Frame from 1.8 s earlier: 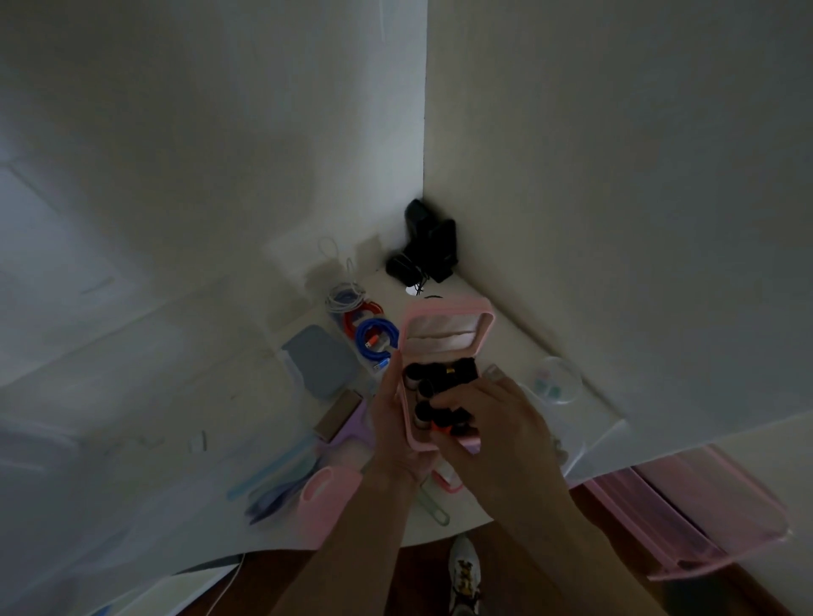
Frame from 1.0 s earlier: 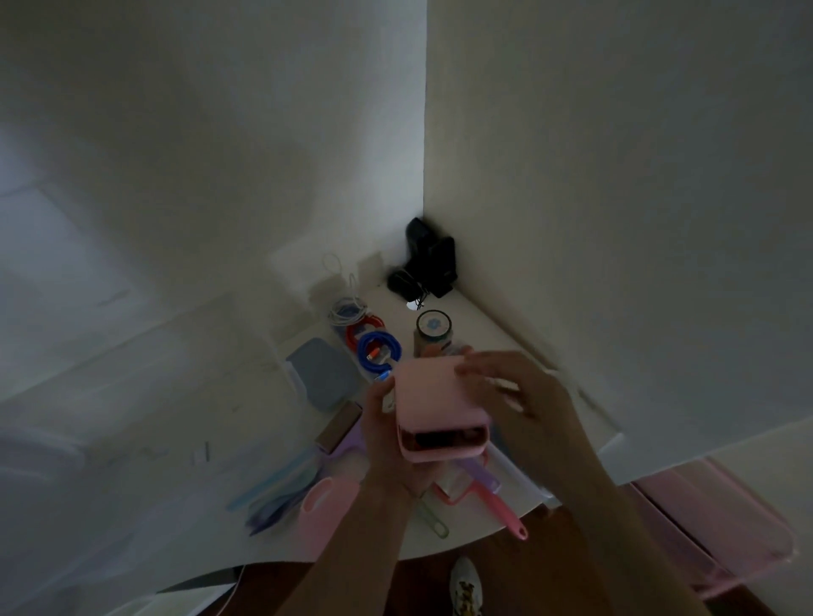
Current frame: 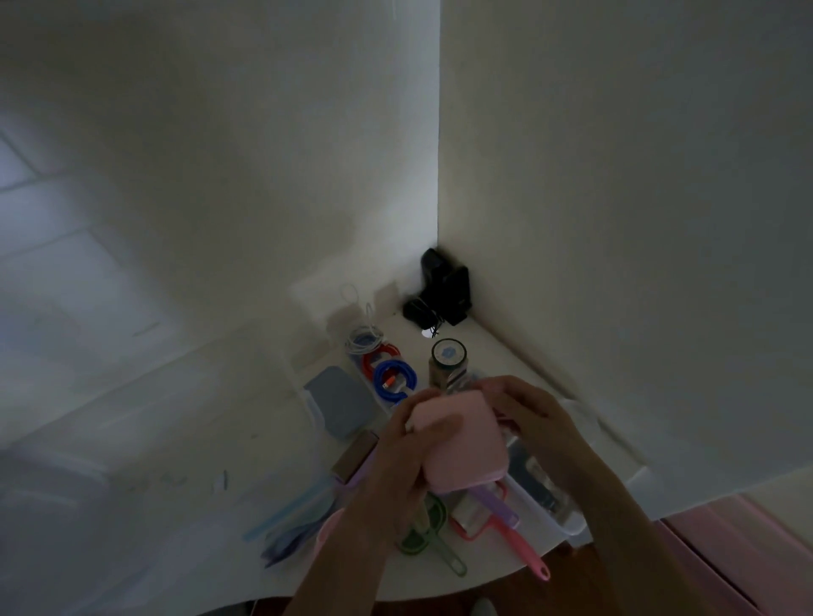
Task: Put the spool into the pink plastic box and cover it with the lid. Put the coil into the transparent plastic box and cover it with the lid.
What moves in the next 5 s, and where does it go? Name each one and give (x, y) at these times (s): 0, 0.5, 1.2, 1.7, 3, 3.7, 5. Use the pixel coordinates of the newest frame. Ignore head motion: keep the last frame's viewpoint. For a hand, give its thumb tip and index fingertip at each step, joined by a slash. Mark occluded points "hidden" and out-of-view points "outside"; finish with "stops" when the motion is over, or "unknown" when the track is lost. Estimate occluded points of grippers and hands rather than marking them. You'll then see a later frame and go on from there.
pink square zip case: (460, 439) (446, 433) (456, 388) (448, 368) (519, 371) (523, 382) (523, 382)
left hand: (461, 422)/(448, 397) (448, 412)/(435, 395) (449, 374)/(420, 358) (441, 362)/(425, 358) (521, 378)/(516, 373) (202, 471)/(189, 461) (337, 347)/(341, 287)
right hand: (490, 396)/(474, 391) (481, 396)/(469, 390) (510, 371)/(507, 364) (472, 431)/(474, 431) (539, 370)/(553, 374) (257, 417)/(261, 379) (371, 391)/(402, 340)

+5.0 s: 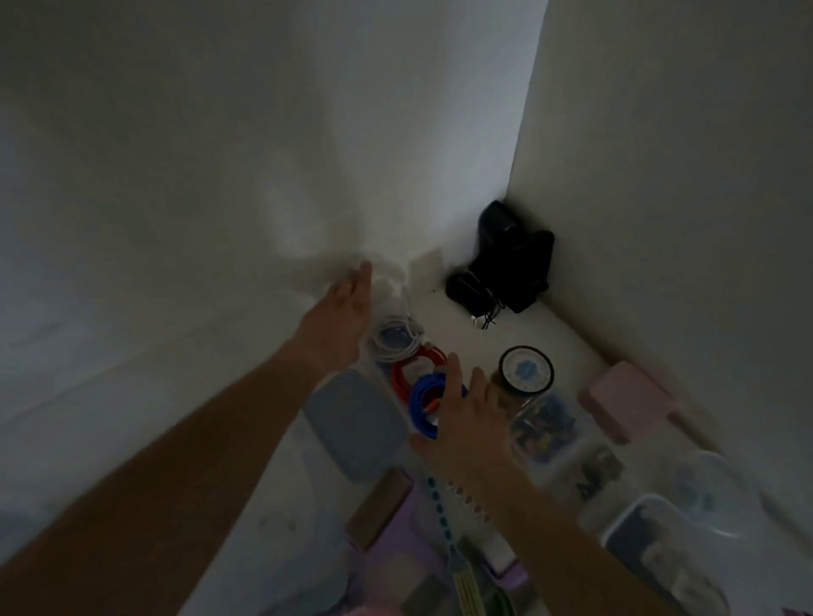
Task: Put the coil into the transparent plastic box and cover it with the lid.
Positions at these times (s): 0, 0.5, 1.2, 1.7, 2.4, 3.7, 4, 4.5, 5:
long clear cable box: (414, 375) (416, 369) (189, 451) (71, 576) (117, 566) (108, 568) (86, 576) stops
blue cable coil: (434, 404) (434, 404) (318, 429) (143, 520) (175, 521) (127, 457) (131, 459) (140, 467) (128, 470)
red cable coil: (418, 373) (418, 373) (214, 403) (94, 540) (147, 529) (94, 464) (98, 468) (108, 482) (92, 483)
white cable coil: (395, 337) (408, 340) (146, 337) (29, 558) (89, 558) (79, 577) (65, 584) (91, 570) (34, 607)
left hand: (357, 352)/(364, 261) (365, 356)/(414, 309) (68, 431)/(126, 290) outside/(19, 567) outside/(81, 535) (81, 615)/(75, 558) (62, 610)/(84, 556) (107, 586)/(98, 540) outside
right hand: (407, 430)/(457, 351) (414, 443)/(449, 354) (368, 538)/(248, 309) (213, 551)/(93, 477) (202, 551)/(156, 479) (114, 480)/(137, 435) (117, 487)/(138, 443) (128, 498)/(140, 457) (114, 496)/(126, 457)

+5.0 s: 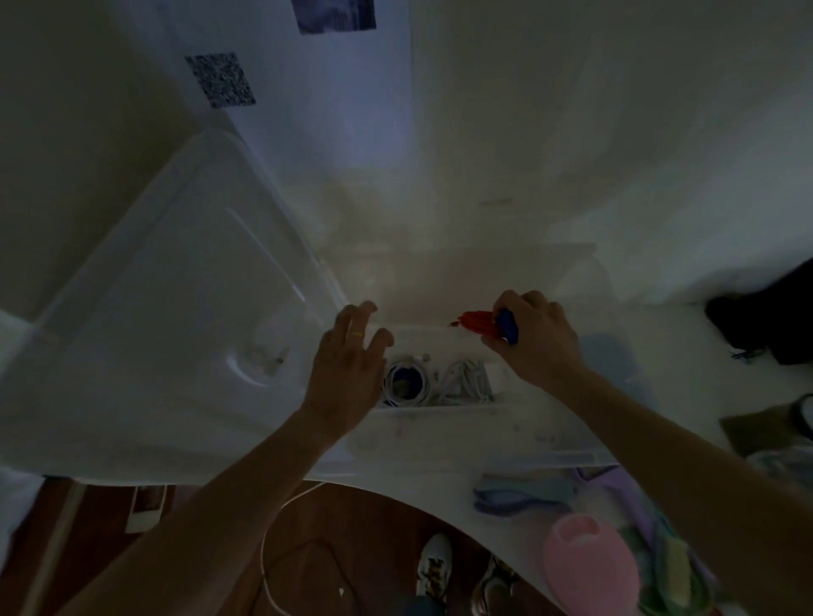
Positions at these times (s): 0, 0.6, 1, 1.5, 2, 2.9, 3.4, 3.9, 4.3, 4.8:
blue cable coil: (507, 326) (438, 377) (440, 375) (449, 359) (459, 366) (449, 365) (450, 365) (439, 366) (447, 367) (448, 372)
red cable coil: (478, 323) (422, 391) (418, 385) (419, 376) (420, 378) (413, 374) (418, 371) (412, 374) (404, 374) (404, 375)
left hand: (378, 362)/(384, 340) (416, 378)/(402, 328) (430, 385)/(405, 363) (435, 393)/(411, 361) (428, 392)/(416, 356) (413, 389)/(411, 356) (434, 366)/(417, 349) (429, 382)/(414, 355) (381, 330)/(361, 315) (392, 391)/(409, 358)
right hand: (484, 339)/(500, 317) (433, 402)/(429, 361) (425, 405)/(431, 367) (438, 393)/(447, 343) (458, 393)/(460, 349) (453, 389)/(455, 353) (449, 390)/(453, 353) (452, 380)/(460, 361) (519, 322)/(518, 322) (491, 390)/(500, 374)

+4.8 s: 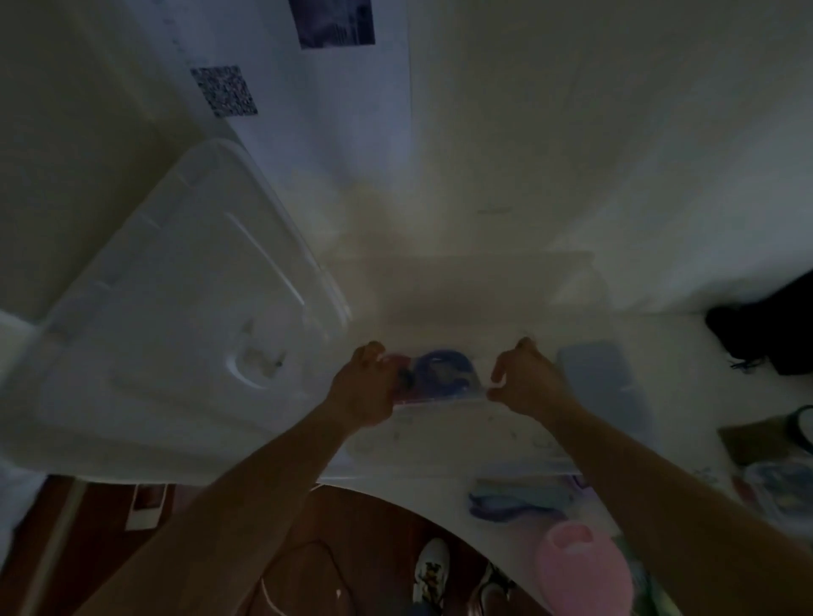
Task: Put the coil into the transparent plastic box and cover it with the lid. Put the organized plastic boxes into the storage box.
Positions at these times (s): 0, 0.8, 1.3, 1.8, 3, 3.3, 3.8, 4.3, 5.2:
long clear cable box: (438, 380) (432, 358) (419, 344) stops
blue cable coil: (445, 376) (437, 356) (421, 342) stops
red cable coil: (401, 378) (388, 353) (375, 343) stops
box with gray-blue lid: (603, 387) (603, 387) (603, 387) (603, 387) (623, 375) (780, 353) (748, 300) (562, 315) (544, 378)
left hand: (389, 394)/(407, 362) (381, 392)/(393, 370) (387, 388)/(383, 339) (663, 479)/(640, 437) (644, 414)/(616, 387) (782, 368)/(756, 329) outside/(782, 266) (521, 339)/(504, 265) (537, 416)/(530, 415)
right hand: (488, 395)/(497, 380) (471, 387)/(495, 355) (468, 374)/(476, 342) (800, 531)/outside (671, 398)/(669, 399) outside outside/(804, 319) (643, 317)/(633, 314) (555, 436)/(547, 425)

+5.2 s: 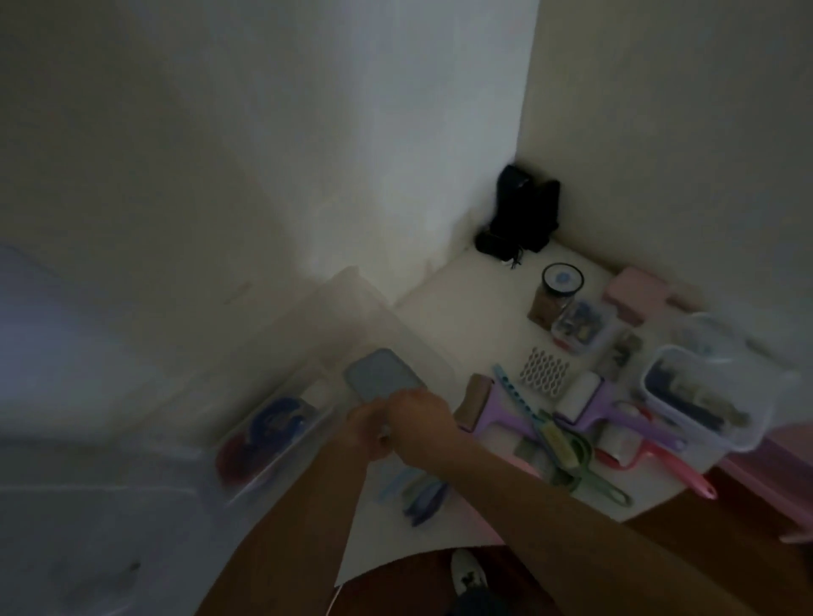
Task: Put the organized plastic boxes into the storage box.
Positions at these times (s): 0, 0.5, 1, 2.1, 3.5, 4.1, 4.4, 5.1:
box with gray-blue lid: (384, 378) (377, 370) (386, 362) (386, 362) hidden hidden hidden hidden
white-rimmed clear container: (701, 396) (701, 396) (701, 396) (736, 370) (362, 358) stops
small clear box of colorful clips: (582, 324) (582, 324) (582, 324) (582, 324) (582, 324) (582, 324) (582, 324) (607, 321)
right hand: (401, 423)/(396, 417) (392, 415)/(390, 408) (454, 368)/(452, 354) (790, 392)/(793, 352) (375, 396)/(381, 375) (641, 345)/(643, 331) (712, 346)/(721, 334) (628, 318)/(630, 301)

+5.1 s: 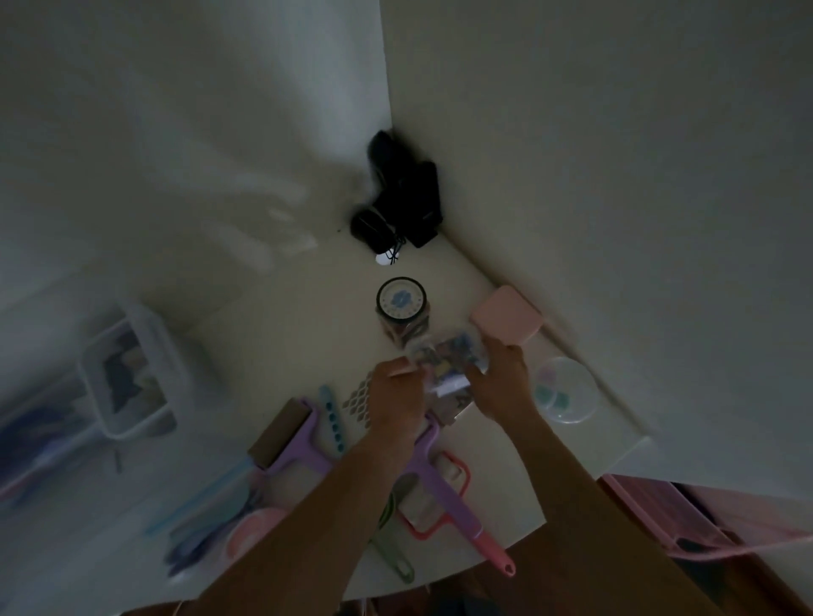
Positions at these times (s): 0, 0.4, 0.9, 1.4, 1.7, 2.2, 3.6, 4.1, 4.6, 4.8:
pink square zip case: (507, 318) (507, 318) (507, 318) (507, 318) (507, 318) (507, 318) (525, 324) (112, 333) outside outside
small clear box of colorful clips: (448, 359) (339, 353) (38, 418) (67, 396) (110, 343) (106, 332) stops
round clear container: (564, 390) (564, 390) (564, 390) (564, 390) (564, 390) (564, 390) (572, 381) (254, 376) (75, 401) (104, 398)
left hand: (426, 373)/(425, 374) (295, 391)/(276, 366) outside outside/(15, 432) (47, 357)/(70, 363) (23, 365)/(31, 382) (520, 342)/(494, 316) (43, 366)/(2, 342) outside outside
right hand: (468, 362)/(484, 337) (334, 377)/(382, 321) (3, 459)/(39, 411) (1, 436)/(72, 398) (34, 393)/(125, 343) (77, 388)/(123, 341) (584, 386)/(618, 386) (214, 355)/(249, 342) (16, 418)/(33, 441) (46, 414)/(57, 443)

